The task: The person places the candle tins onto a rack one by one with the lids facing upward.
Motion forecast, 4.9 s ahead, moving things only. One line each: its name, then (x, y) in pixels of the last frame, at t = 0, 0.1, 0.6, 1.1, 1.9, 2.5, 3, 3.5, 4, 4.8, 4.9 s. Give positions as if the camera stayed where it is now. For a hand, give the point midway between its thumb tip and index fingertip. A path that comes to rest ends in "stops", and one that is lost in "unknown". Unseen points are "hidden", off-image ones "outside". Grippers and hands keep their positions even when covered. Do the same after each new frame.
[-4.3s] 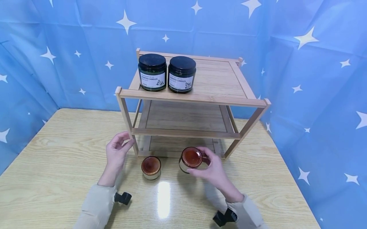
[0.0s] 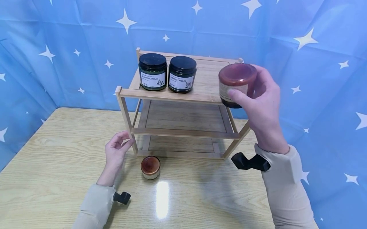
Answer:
amber glass candle jar with black lid: (236, 85) (234, 82) (227, 76) (228, 74) (223, 74) (219, 74) (215, 75) (213, 76) stops
right hand: (239, 79) (237, 76) (227, 72) (227, 70) (224, 69) (219, 70) (212, 68) (210, 71) (211, 70) (224, 73) (226, 75)

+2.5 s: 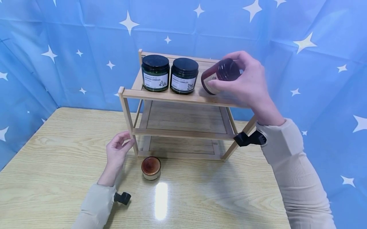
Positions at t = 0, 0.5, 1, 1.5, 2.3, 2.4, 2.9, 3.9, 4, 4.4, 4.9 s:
amber glass candle jar with black lid: (221, 76) (216, 77) (214, 78) stops
right hand: (220, 72) (214, 70) (212, 73) (213, 72) (225, 75) (227, 77) (230, 91) (216, 124) (214, 127) (205, 136) (195, 147)

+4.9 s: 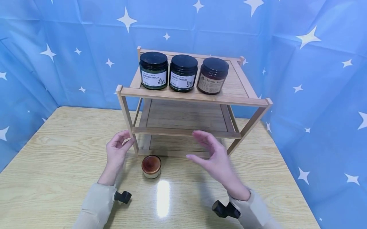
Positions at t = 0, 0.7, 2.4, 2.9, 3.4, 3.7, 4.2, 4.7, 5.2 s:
amber glass candle jar with black lid: (152, 167) (152, 167) (152, 167) (152, 167) (151, 167) (152, 166) (157, 164) (166, 160) (176, 157)
right hand: (195, 145) (184, 156) (161, 167) (158, 167) (156, 167) (156, 168) (161, 165) (170, 161) (181, 157)

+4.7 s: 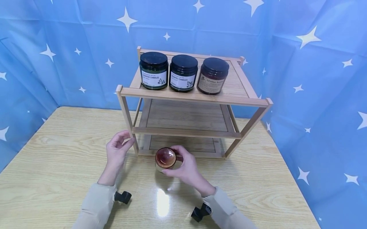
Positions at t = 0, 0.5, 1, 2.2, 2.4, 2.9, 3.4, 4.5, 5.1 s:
amber glass candle jar with black lid: (166, 160) (176, 157) (188, 154) (217, 142) (222, 139) (239, 128) (259, 110) (268, 75) (265, 75)
right hand: (170, 161) (181, 157) (192, 154) (223, 143) (229, 140) (245, 129) (265, 109) (270, 69) (268, 73)

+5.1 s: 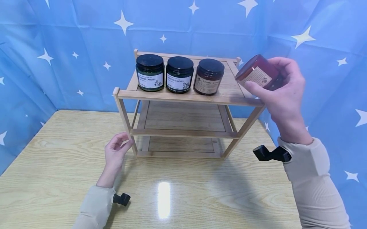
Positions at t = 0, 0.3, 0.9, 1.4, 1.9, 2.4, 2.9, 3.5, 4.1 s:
amber glass candle jar with black lid: (259, 75) (258, 74) (254, 73) (249, 76) (241, 78) (239, 78) (235, 79) stops
right hand: (262, 73) (263, 71) (262, 68) (251, 68) (241, 71) (237, 71) (235, 72) (235, 72) (238, 73)

